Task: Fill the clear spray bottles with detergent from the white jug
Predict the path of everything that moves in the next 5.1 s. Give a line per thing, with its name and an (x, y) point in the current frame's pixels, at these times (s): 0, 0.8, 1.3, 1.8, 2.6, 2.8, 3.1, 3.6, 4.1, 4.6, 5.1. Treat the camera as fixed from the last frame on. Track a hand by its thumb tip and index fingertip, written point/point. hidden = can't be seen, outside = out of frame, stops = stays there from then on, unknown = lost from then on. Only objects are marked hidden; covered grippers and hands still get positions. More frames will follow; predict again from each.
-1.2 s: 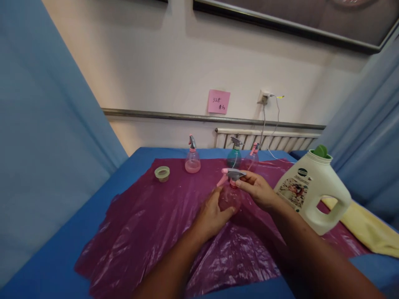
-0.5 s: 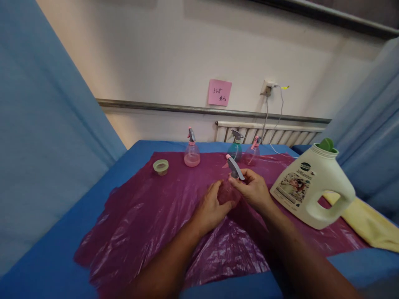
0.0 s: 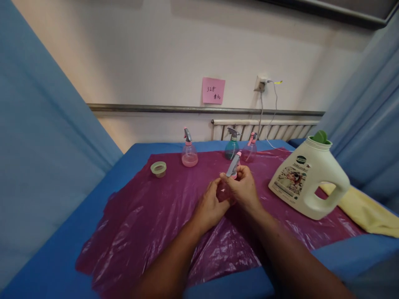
clear pink spray bottle with gray trigger head: (228, 184) (228, 185) (226, 183) (228, 184) (229, 182) (228, 184) (229, 184) (223, 183) (211, 187) (207, 148) (206, 148)
left hand: (234, 199)/(226, 179) (231, 200)/(225, 179) (229, 198)/(226, 179) (231, 199)/(225, 179) (232, 198)/(224, 179) (231, 198)/(223, 179) (231, 196)/(224, 178) (230, 192)/(219, 178) (216, 195)/(205, 181) (212, 154)/(202, 147) (210, 153)/(202, 150)
right hand: (221, 174)/(233, 172) (232, 176)/(228, 171) (223, 174)/(233, 173) (230, 176)/(231, 173) (228, 184)/(235, 172) (258, 194)/(261, 181) (291, 214)/(288, 208) (285, 213)/(281, 211) (286, 217)/(281, 214) (286, 222)/(281, 217) (292, 223)/(287, 219)

